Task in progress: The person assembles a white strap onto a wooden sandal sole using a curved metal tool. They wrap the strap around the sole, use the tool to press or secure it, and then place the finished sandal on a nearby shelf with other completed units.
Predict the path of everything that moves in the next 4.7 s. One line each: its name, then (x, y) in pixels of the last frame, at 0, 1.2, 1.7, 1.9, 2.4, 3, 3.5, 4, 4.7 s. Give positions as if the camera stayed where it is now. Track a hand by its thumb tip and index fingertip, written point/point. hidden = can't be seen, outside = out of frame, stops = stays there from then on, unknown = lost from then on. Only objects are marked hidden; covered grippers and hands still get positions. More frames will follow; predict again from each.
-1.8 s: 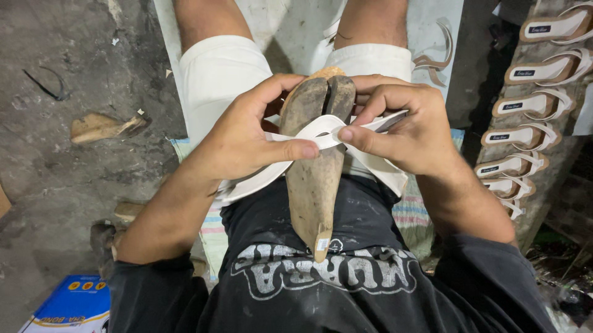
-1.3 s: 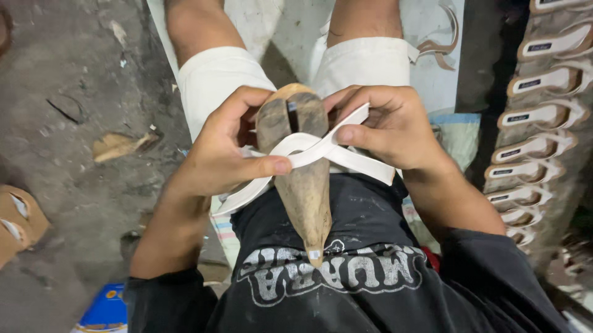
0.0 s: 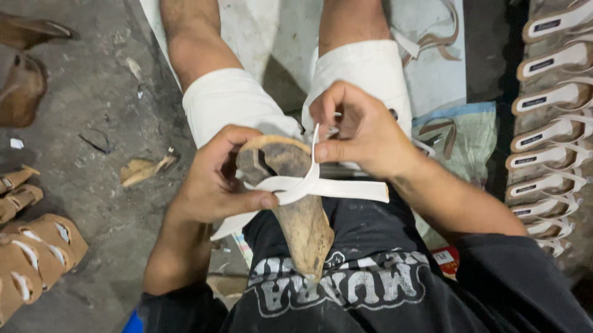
wooden shoe last with tan sole: (293, 202) (323, 186) (323, 190) (319, 197) (315, 198) (297, 172) (286, 172) (290, 174) (331, 163)
white sandal strap: (298, 187) (324, 167) (324, 159) (325, 165) (316, 179) (297, 141) (287, 140) (289, 146) (340, 126)
left hand: (270, 202)/(266, 145) (282, 148)/(283, 148) (291, 133)/(296, 132) (296, 137)/(299, 135) (316, 140)/(336, 120) (295, 164)/(294, 113) (271, 148)/(275, 108) (273, 159)/(276, 118) (302, 174)/(294, 175)
right hand: (321, 151)/(321, 126) (347, 99)/(344, 100) (338, 101)/(335, 110) (335, 106)/(333, 112) (288, 128)/(301, 124) (318, 130)/(307, 104) (314, 121)/(323, 112) (318, 169)/(331, 173) (355, 48)/(348, 72)

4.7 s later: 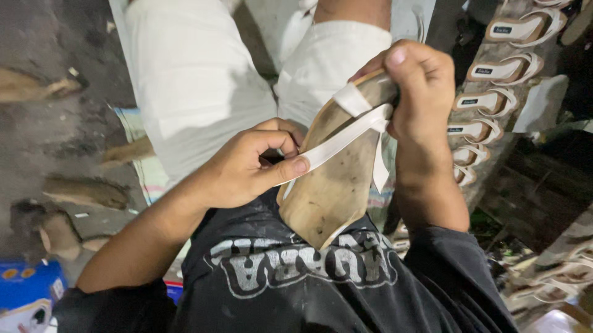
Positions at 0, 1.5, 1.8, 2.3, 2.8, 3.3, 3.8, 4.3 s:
wooden shoe last with tan sole: (338, 162) (385, 242) (396, 244) (280, 133) (262, 150) (264, 145) (260, 148) (261, 183)
white sandal strap: (357, 127) (392, 277) (405, 275) (279, 102) (258, 137) (260, 140) (268, 160) (293, 205)
left hand: (306, 167)/(291, 167) (325, 238)/(326, 206) (370, 255)/(406, 227) (284, 142)/(287, 84) (256, 156)/(279, 100) (259, 169)/(278, 111) (256, 195)/(279, 121) (279, 179)/(297, 99)
right hand: (394, 54)/(372, 75) (544, 297)/(506, 285) (457, 198)/(445, 193) (347, 168)/(353, 151) (319, 143)/(324, 152) (317, 143)/(319, 151) (314, 159)/(315, 157) (331, 189)/(310, 147)

